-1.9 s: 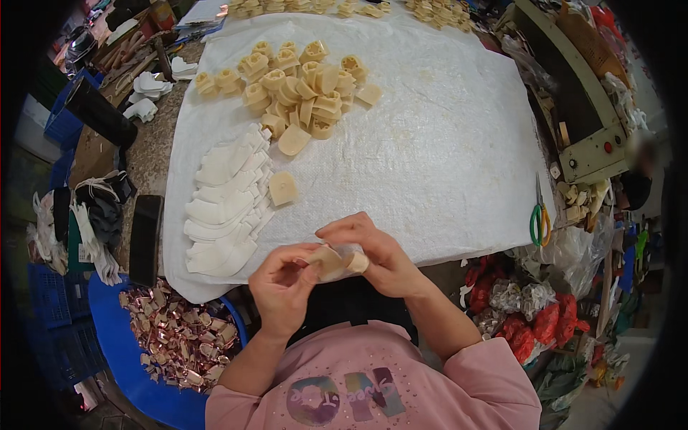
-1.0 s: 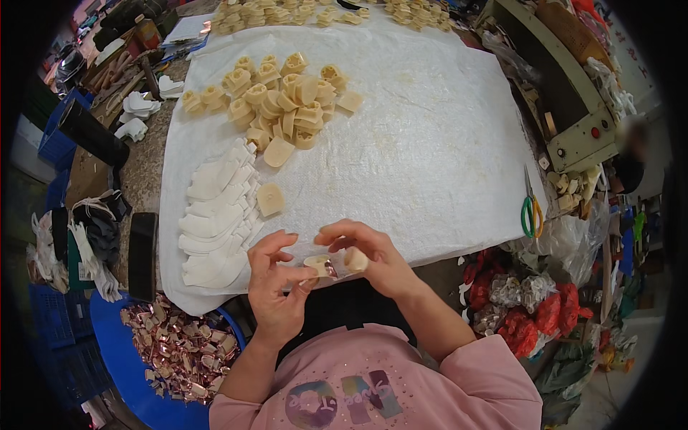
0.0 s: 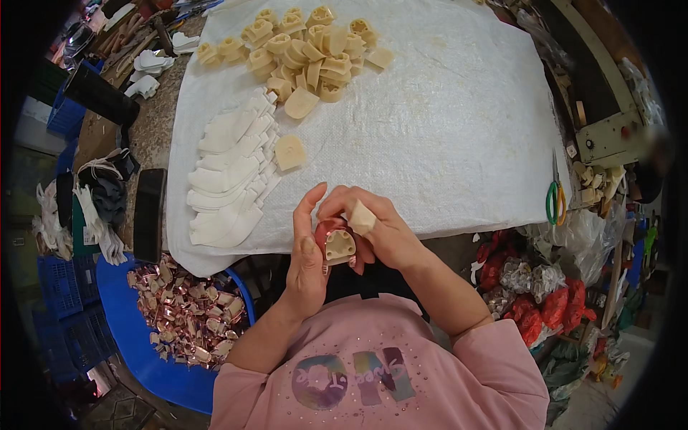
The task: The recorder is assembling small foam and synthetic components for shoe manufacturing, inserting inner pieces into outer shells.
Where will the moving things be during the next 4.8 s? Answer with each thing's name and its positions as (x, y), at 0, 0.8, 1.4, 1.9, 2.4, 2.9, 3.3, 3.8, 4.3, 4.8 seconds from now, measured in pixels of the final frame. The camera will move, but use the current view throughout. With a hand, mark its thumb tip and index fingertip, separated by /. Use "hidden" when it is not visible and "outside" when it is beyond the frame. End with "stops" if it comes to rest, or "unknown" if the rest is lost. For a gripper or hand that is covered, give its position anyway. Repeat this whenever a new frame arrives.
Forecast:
beige shoe heel with rose-gold wrap: (339, 245) (330, 239) (328, 230) (323, 231) (330, 227) (333, 230) (319, 239) (341, 248) (342, 237) (338, 229)
left hand: (308, 235)/(322, 186) (318, 233)/(319, 201) (276, 240)/(308, 179) (299, 242)/(317, 187) (271, 226)/(313, 181) (356, 251)/(326, 195) (342, 248)/(319, 213) (340, 253)/(338, 218) (361, 245)/(337, 220) (356, 225)/(327, 217)
right hand: (341, 213)/(324, 216) (334, 245)/(313, 221) (347, 222)/(338, 196) (329, 242)/(319, 211) (349, 222)/(332, 197) (338, 235)/(338, 215) (352, 211)/(339, 217) (350, 219)/(350, 223) (360, 214)/(341, 221) (356, 209)/(334, 204)

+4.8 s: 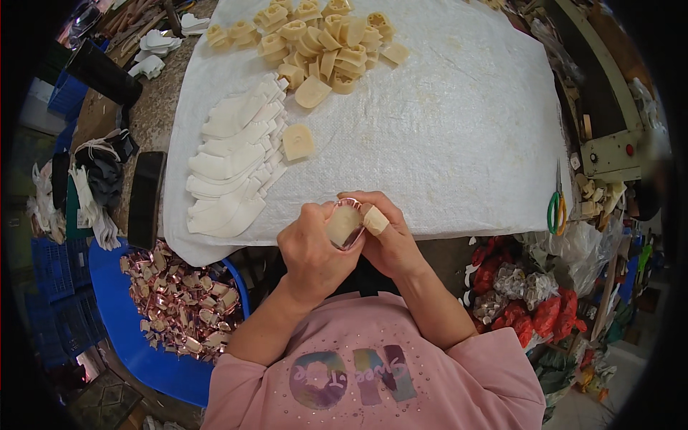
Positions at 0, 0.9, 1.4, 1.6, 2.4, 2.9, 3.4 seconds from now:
beige shoe heel with rose-gold wrap: (344, 224) (324, 226) (136, 293) hidden hidden hidden hidden
left hand: (362, 221)/(334, 211) (328, 240)/(321, 233) (147, 293)/(136, 289) (138, 297)/(124, 290) (231, 201)/(226, 188) (230, 202)/(224, 189) (272, 213)/(263, 185)
right hand: (363, 205)/(341, 198) (328, 225)/(333, 210) (278, 199)/(263, 183) (268, 171)/(249, 154) (236, 167)/(219, 165) (221, 170)/(212, 170) (325, 169)/(292, 166)

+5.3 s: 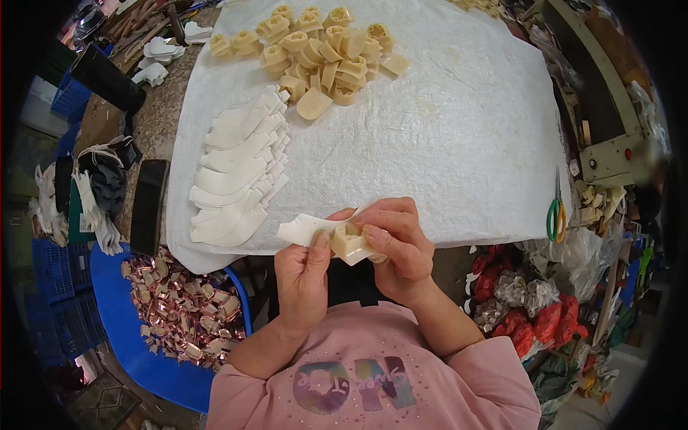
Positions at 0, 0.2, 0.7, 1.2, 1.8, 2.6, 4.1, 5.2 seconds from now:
beige plastic shoe heel: (350, 242) (344, 240) (337, 222) (345, 226) (350, 234) (358, 246) (338, 231) (359, 229)
white-backed rose-gold heel wrap: (318, 229) (316, 230) (323, 225) (336, 227) (348, 230) (366, 235) (344, 242) (343, 231)
left hand: (318, 230)/(346, 215) (312, 234)/(339, 219) (308, 229)/(316, 221) (325, 236)/(331, 217) (357, 244)/(342, 245) (345, 259)/(346, 255) (335, 232)/(326, 222) (345, 259)/(345, 231)
right hand: (361, 242)/(366, 233) (356, 241)/(354, 230) (362, 237)/(350, 225) (362, 236)/(350, 228) (359, 257)/(348, 250) (391, 242)/(374, 222) (364, 226)/(354, 190) (360, 248)/(355, 205)

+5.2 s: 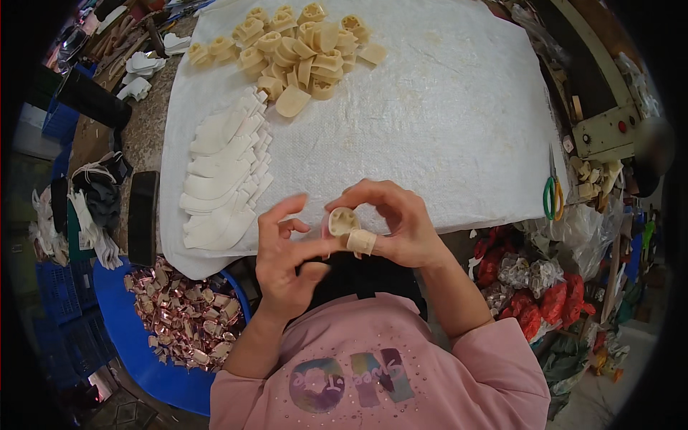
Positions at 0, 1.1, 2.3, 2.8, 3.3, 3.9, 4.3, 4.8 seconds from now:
beige plastic shoe heel: (343, 223) (330, 248) (324, 236) (330, 233) (338, 237) (331, 234) (323, 227) (215, 262)
white-backed rose-gold heel wrap: (328, 226) (327, 239) (313, 230) (311, 239) (328, 255) (336, 214) (327, 205) (217, 250)
left hand: (330, 253)/(329, 226) (313, 241)/(316, 202) (324, 255)/(306, 194) (340, 247)/(322, 209) (343, 242)/(330, 216) (347, 235)/(318, 221) (339, 225)/(310, 214) (229, 264)/(199, 255)
right hand: (347, 241)/(339, 198) (326, 244)/(308, 232) (340, 217)/(328, 212) (348, 211)/(337, 219) (346, 217)/(340, 217) (350, 214)/(328, 213) (344, 207)/(325, 203) (299, 217)/(284, 201)

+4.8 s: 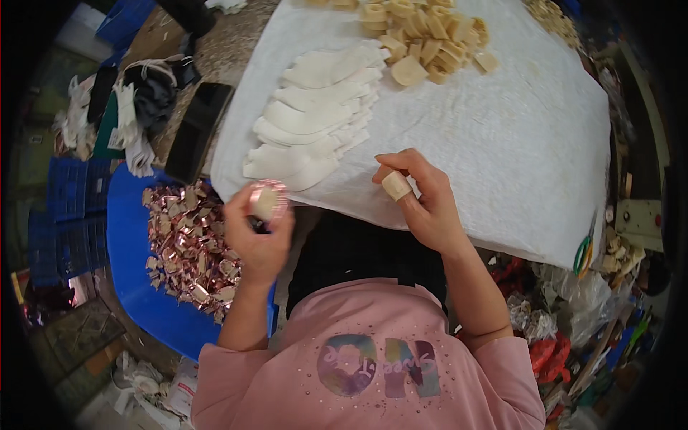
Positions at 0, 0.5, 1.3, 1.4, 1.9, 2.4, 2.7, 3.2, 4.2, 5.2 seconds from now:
beige plastic shoe heel: (409, 72) (409, 72) (409, 72) (409, 72) (405, 75) (424, 201) (418, 216) (415, 212) (412, 203) (384, 191)
white-backed rose-gold heel wrap: hidden hidden (432, 91) (408, 123) (364, 164) (373, 170) (392, 188) (386, 196) (404, 200) (408, 176)
left hand: (281, 208)/(252, 189) (201, 211)/(187, 192) (295, 163)/(294, 134) (334, 176)/(326, 137) (362, 165)/(380, 162) (364, 169)/(388, 160) (382, 194)/(409, 180) (389, 205)/(408, 185) (396, 207)/(403, 190) (372, 205)/(381, 204)
right hand: (386, 184)/(376, 162) (342, 137)/(327, 114) (438, 81)/(442, 68) (419, 127)/(423, 109) (418, 87)/(428, 83) (430, 198)/(445, 168) (422, 215)/(442, 206) (421, 210)/(439, 199) (424, 216)/(421, 208) (417, 226)/(425, 207)

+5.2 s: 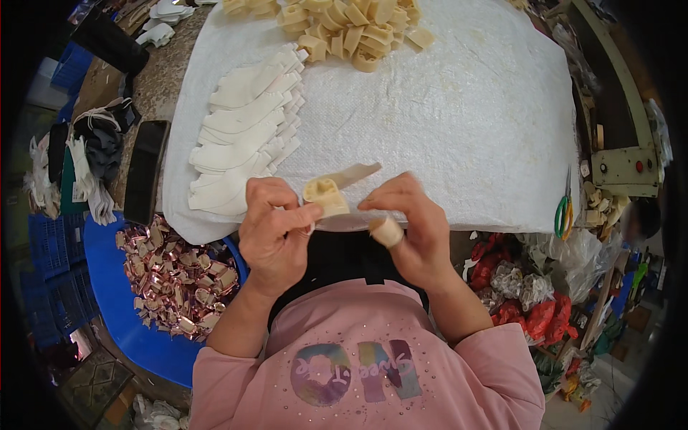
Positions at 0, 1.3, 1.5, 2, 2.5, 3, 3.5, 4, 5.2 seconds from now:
beige plastic shoe heel: (325, 197) (365, 224) (371, 216) (361, 202) (367, 207) (367, 220) (381, 243) (361, 212) (365, 221)
white-backed rose-gold heel wrap: (346, 177) (375, 237) (372, 228) (367, 221) (378, 212) (371, 209) (364, 205) (356, 202) (345, 235)
left hand: (315, 214)/(319, 213) (359, 230)/(352, 234) (362, 219)/(353, 214) (357, 204)/(351, 198) (365, 217)/(359, 210) (354, 209)/(368, 175) (353, 228)/(358, 169) (342, 203)/(342, 169) (354, 227)/(361, 193)
right hand: (365, 227)/(369, 206) (362, 220)/(354, 196) (365, 193)/(354, 178) (369, 200)/(368, 190) (380, 210)/(373, 181) (364, 233)/(367, 192) (360, 208)/(347, 214) (369, 214)/(342, 191) (373, 203)/(372, 209)

